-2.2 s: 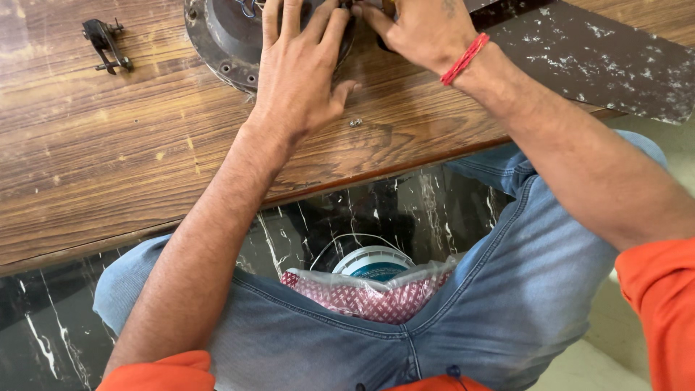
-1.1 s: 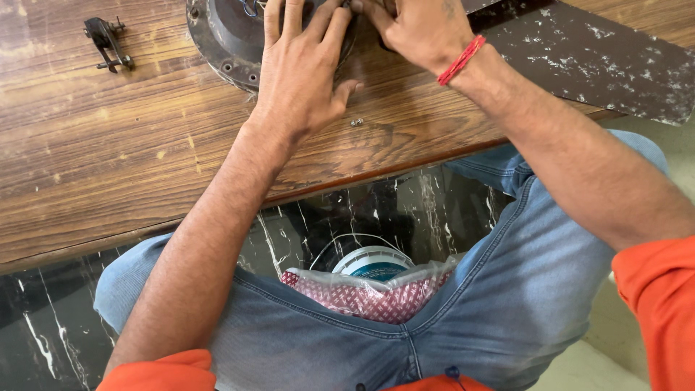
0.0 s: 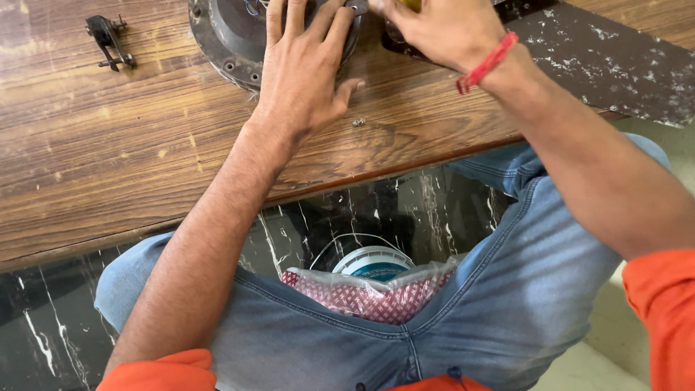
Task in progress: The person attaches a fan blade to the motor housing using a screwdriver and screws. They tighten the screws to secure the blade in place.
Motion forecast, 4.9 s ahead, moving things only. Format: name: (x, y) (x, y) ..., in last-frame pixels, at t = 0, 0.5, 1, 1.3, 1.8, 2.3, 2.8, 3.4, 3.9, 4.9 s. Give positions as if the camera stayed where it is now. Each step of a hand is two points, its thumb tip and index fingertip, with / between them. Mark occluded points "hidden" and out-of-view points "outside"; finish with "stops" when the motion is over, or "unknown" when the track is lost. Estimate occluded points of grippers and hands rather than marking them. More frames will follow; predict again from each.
yellow screwdriver: (410, 4) (391, 97) (377, 110) (372, 112) (371, 112) (398, 65) (414, 55) (423, 43) (428, 21) outside
round fan motor housing with downrod: (271, 15) (272, 20) (272, 24) (272, 24) (272, 25) (274, 20) (265, 13) (282, 22) (297, 24) (284, 13)
speckled brown fan blade: (431, 17) (431, 17) (431, 17) (431, 17) (431, 17) (431, 17) outside outside stops
left hand: (353, 82)/(344, 11) (348, 81)/(342, 12) (350, 82)/(341, 6) (345, 77)/(342, 9) (344, 79)/(343, 8) (345, 75)/(347, 11) (336, 72)/(344, 4) outside outside outside
right hand: (378, 11)/(396, 5) (389, 106)/(392, 96) (381, 126)/(380, 111) (376, 127)/(377, 111) (375, 124)/(370, 104) (385, 88)/(387, 62) (407, 69)/(416, 48) (393, 59)/(400, 45) (391, 35)/(401, 16) outside

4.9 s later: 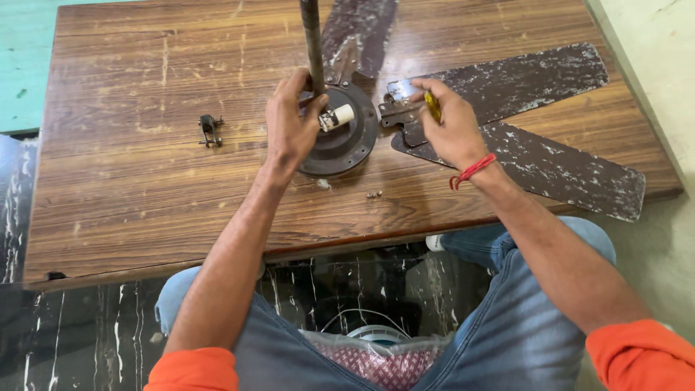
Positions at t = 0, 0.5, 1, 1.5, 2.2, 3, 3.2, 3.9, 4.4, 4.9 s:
yellow screwdriver: (432, 105) (421, 89) (396, 81) (394, 75) (396, 81) (393, 84) (392, 83) (388, 87) stops
round fan motor housing with downrod: (328, 126) (315, 123) (318, 119) stops
speckled brown fan blade: (361, 24) (472, 60) (497, 99) (502, 101) (490, 100) stops
left hand: (323, 97)/(315, 83) (320, 106)/(320, 90) (326, 104)/(328, 85) (344, 120)/(328, 79) (355, 134)/(326, 79) stops
right hand: (423, 107)/(414, 84) (405, 84)/(408, 63) (393, 77)/(398, 58) (393, 73)/(393, 53) (394, 78)/(394, 60) (394, 81)/(391, 62) (393, 82)/(390, 63) (388, 83)/(387, 67) (386, 86)/(381, 69) (389, 80)/(385, 65)

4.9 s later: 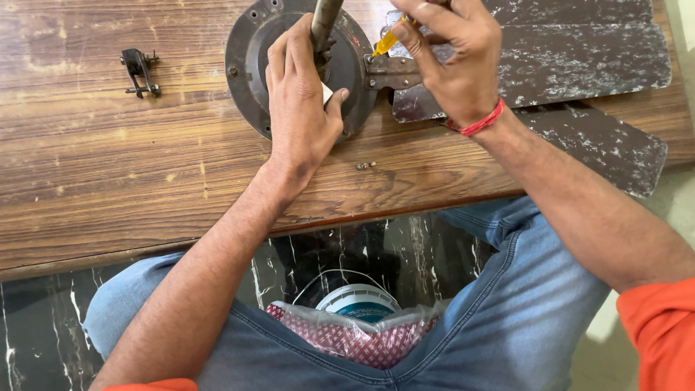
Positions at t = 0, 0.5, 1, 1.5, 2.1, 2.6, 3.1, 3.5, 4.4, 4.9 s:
right hand: (396, 27)/(393, 3) (402, 26)/(403, 11) (399, 24)/(398, 10) (407, 24)/(404, 10) (407, 21)/(403, 10) (411, 23)/(405, 13) (407, 21)/(404, 12) (407, 22)/(405, 14) (414, 23)/(412, 5) (416, 22)/(408, 10)

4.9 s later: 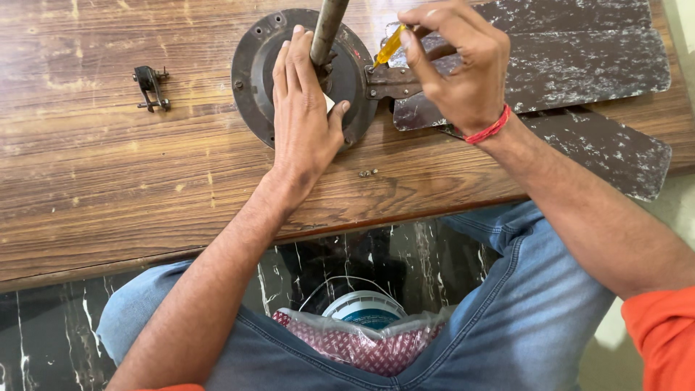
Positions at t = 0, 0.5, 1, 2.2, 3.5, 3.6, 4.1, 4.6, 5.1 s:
yellow screwdriver: (390, 48) (389, 49) (389, 51) hidden (380, 57) (380, 58) (384, 51) (386, 46) (386, 44)
left hand: (343, 103)/(301, 34) (342, 104)/(304, 35) (343, 100)/(300, 31) (352, 94)/(382, 54) (362, 103)/(392, 51) (368, 105)/(394, 58) (340, 73)/(324, 48) (325, 63)/(314, 35) (324, 65)/(313, 36)
right hand: (412, 34)/(403, 23) (409, 35)/(402, 27) (403, 36)/(396, 27) (386, 72)/(371, 40) (391, 65)/(383, 25) (393, 67)/(384, 28) (398, 45)/(396, 34) (408, 36)/(398, 26) (408, 33)/(401, 20)

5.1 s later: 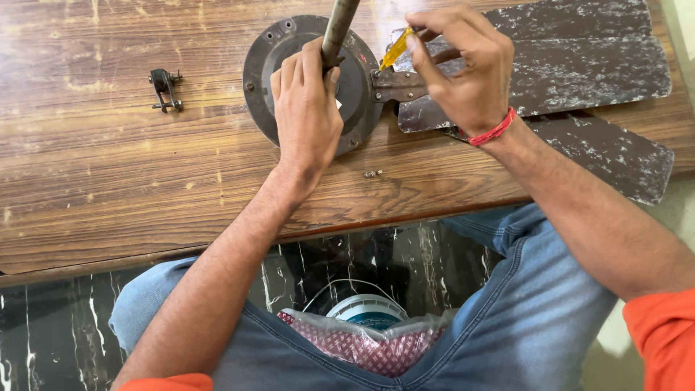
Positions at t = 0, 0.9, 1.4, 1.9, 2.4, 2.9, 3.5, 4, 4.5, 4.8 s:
right hand: (416, 39)/(410, 27) (412, 41)/(410, 32) (407, 45)/(406, 32) (406, 43)/(401, 31) (404, 46)/(401, 33) (401, 50)/(401, 37) (401, 48)/(400, 33) (406, 48)/(402, 35) stops

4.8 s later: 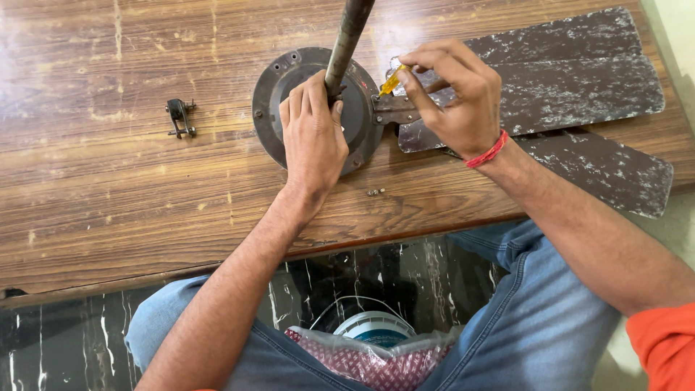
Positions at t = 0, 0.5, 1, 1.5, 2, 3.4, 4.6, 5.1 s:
right hand: (402, 73)/(401, 63) (406, 68)/(401, 57) (407, 69)/(404, 58) (405, 71)/(403, 62) (404, 69)/(403, 57) (406, 71)/(406, 59) (408, 65)/(410, 53) (415, 62)/(410, 51)

